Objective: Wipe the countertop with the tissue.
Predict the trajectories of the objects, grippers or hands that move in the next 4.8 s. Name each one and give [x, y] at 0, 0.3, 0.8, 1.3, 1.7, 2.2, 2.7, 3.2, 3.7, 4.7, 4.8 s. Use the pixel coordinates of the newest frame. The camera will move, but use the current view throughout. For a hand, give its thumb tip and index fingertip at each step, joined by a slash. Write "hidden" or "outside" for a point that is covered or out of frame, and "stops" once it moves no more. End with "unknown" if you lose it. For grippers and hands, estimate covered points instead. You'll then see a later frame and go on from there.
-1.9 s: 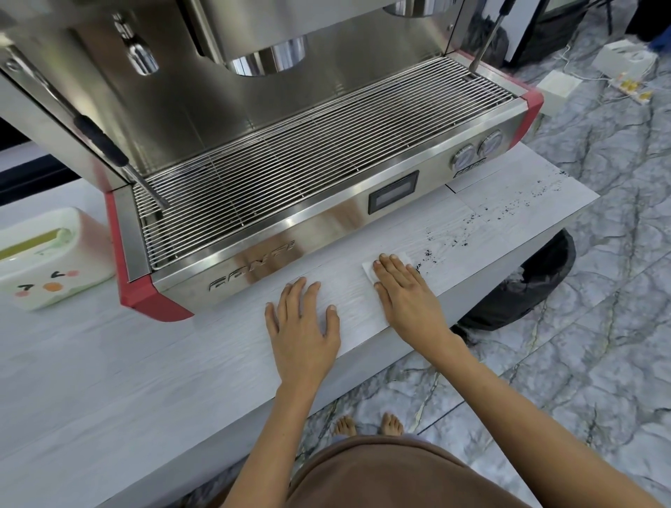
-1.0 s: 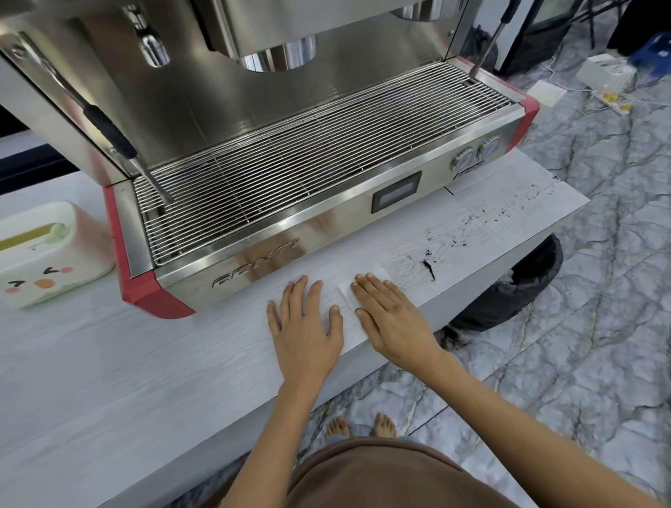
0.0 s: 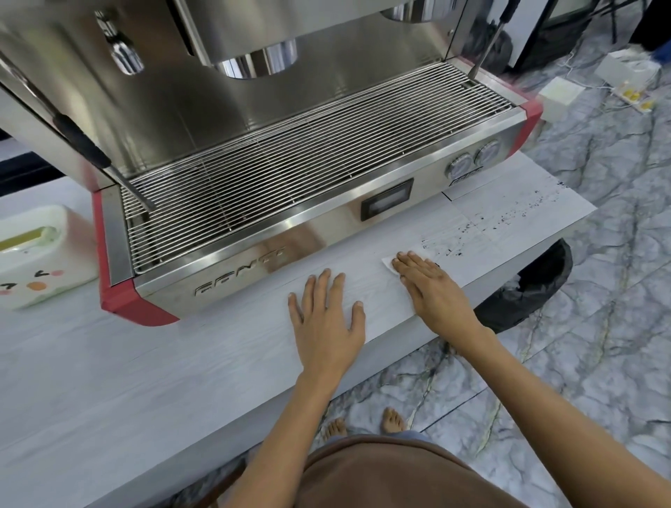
white tissue: [406, 262] [390, 257] [394, 253] [405, 260] [386, 272] [401, 269] [423, 250] [421, 256] [417, 254] [438, 239] [438, 242]
left hand: [355, 303]/[339, 276] [355, 301]/[339, 275] [355, 302]/[339, 277] [356, 301]/[339, 276] [354, 302]/[338, 277] [354, 302]/[338, 276] [367, 298]/[346, 273] [367, 299]/[347, 275] [381, 286]/[363, 263] stops
right hand: [405, 277]/[397, 261] [395, 263]/[386, 251] [395, 271]/[390, 250] [409, 271]/[401, 256] [386, 288]/[384, 265] [400, 288]/[389, 268] [424, 269]/[409, 256] [421, 278]/[410, 258] [415, 279]/[410, 259] [444, 254]/[434, 242] [448, 248]/[438, 236]

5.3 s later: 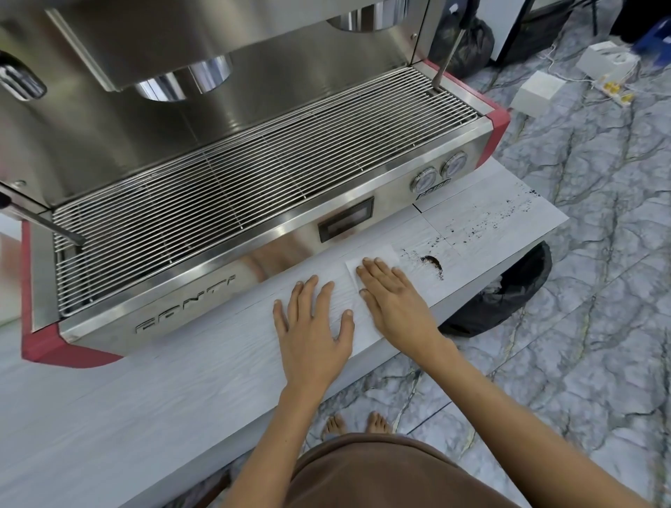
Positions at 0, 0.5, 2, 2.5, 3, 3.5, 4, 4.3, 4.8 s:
white tissue: [373, 266] [413, 250] [417, 250] [421, 247] [420, 252] [401, 270] [420, 254] [428, 243] [441, 232]
left hand: [346, 311]/[328, 284] [344, 312]/[329, 285] [346, 315]/[332, 286] [376, 290]/[357, 266] stops
right hand: [366, 291]/[364, 271] [409, 270]/[405, 253] [424, 261]/[418, 248] [415, 270]/[414, 253] [426, 266]/[415, 253] [402, 288]/[394, 268] [418, 270]/[410, 251] [429, 258]/[418, 245] [446, 242]/[435, 231]

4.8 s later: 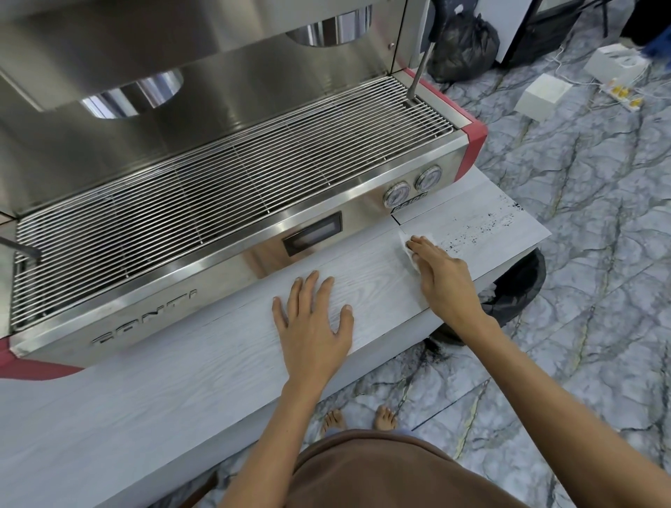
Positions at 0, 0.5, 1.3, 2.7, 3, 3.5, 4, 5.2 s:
white tissue: [416, 246] [379, 249] [403, 270] [440, 240] [412, 255] [423, 239] [440, 235] [429, 252]
left hand: [344, 307]/[329, 279] [345, 307]/[328, 280] [343, 308]/[329, 280] [390, 273]/[373, 249] [381, 271]/[369, 245] [383, 270]/[370, 247] [380, 268]/[370, 248] [378, 265]/[368, 247]
right hand: [420, 257]/[410, 245] [366, 278]/[363, 258] [412, 273]/[407, 251] [451, 261]/[437, 242] [410, 276]/[404, 256] [424, 259]/[416, 242] [447, 251]/[433, 237] [432, 265]/[428, 249]

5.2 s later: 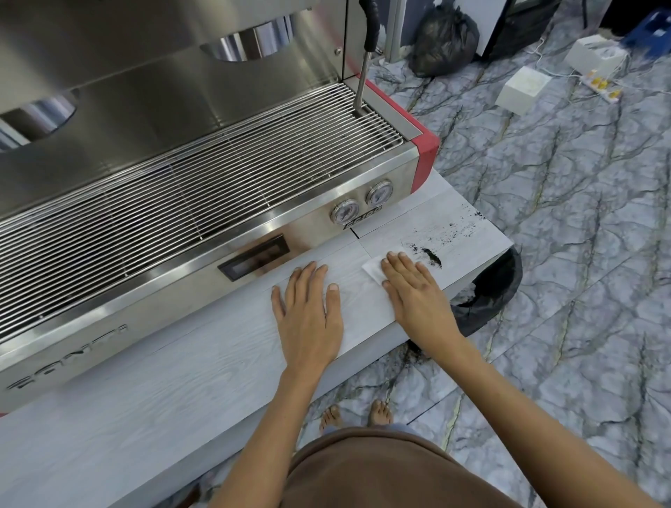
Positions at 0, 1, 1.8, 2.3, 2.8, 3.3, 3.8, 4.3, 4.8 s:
white tissue: [387, 268] [381, 271] [434, 236] [409, 247] [415, 230] [445, 234] [438, 244] [444, 237] [467, 214]
left hand: [328, 287]/[322, 265] [340, 286]/[329, 264] [377, 271]/[360, 249] [372, 267]/[356, 247] [369, 268]/[358, 249] [370, 269]/[359, 250] stops
right hand: [389, 283]/[386, 264] [380, 289]/[379, 266] [436, 252]/[429, 237] [408, 268]/[397, 255] [411, 257]/[400, 231] [443, 254]/[429, 236] [438, 261]/[433, 245] [453, 257]/[441, 238] [473, 230]/[461, 215]

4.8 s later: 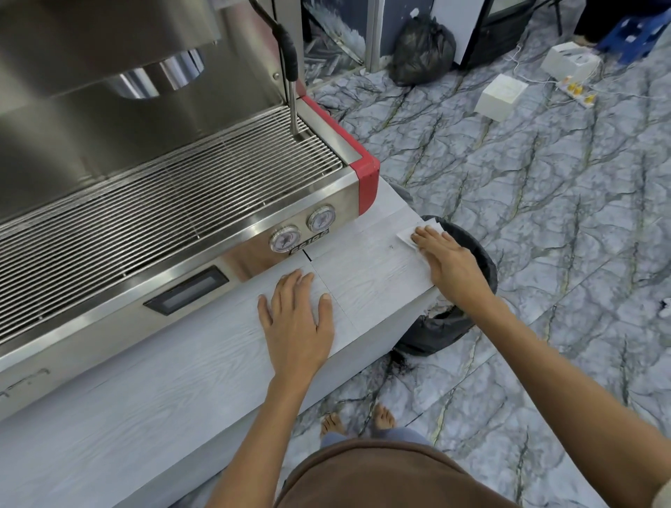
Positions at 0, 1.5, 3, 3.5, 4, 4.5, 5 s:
white tissue: [420, 234] [384, 272] [385, 273] [447, 237] [406, 253] [383, 260] [427, 230]
left hand: [321, 297]/[311, 275] [344, 289]/[323, 274] stops
right hand: [427, 250]/[415, 235] [397, 295]/[381, 272] [392, 298]/[375, 277] [456, 259]/[438, 236] [412, 269]/[396, 252] [384, 281]/[378, 259] [445, 249]/[425, 224]

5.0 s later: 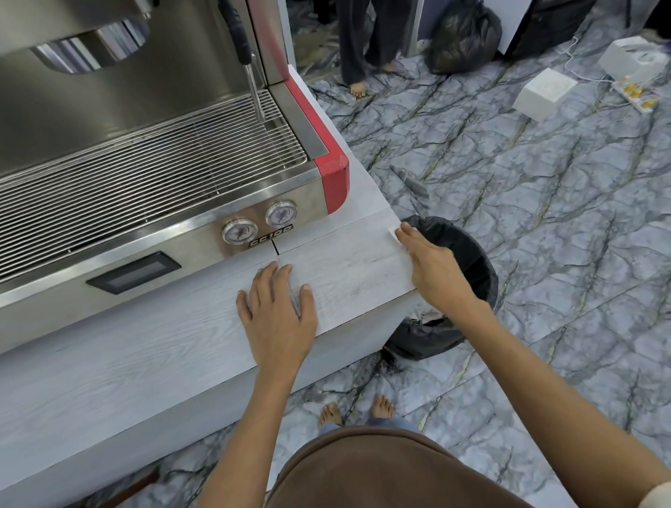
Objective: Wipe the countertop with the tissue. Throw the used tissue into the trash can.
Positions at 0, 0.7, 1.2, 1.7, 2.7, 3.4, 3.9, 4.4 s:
white tissue: [404, 236] [378, 261] [376, 258] [364, 274] [352, 253] [396, 236] [420, 238] [481, 256]
left hand: [303, 288]/[289, 269] [303, 289]/[289, 270] [302, 288]/[289, 270] [297, 287]/[288, 269] [309, 292]/[292, 265] [313, 299]/[298, 269] [346, 292]/[333, 264] [500, 296]/[497, 272]
right hand: [420, 258]/[402, 229] [397, 291]/[374, 258] [384, 281]/[370, 252] [377, 299]/[360, 273] [353, 273]/[349, 253] [392, 254]/[382, 233] [432, 253]/[424, 234] [494, 257]/[486, 247]

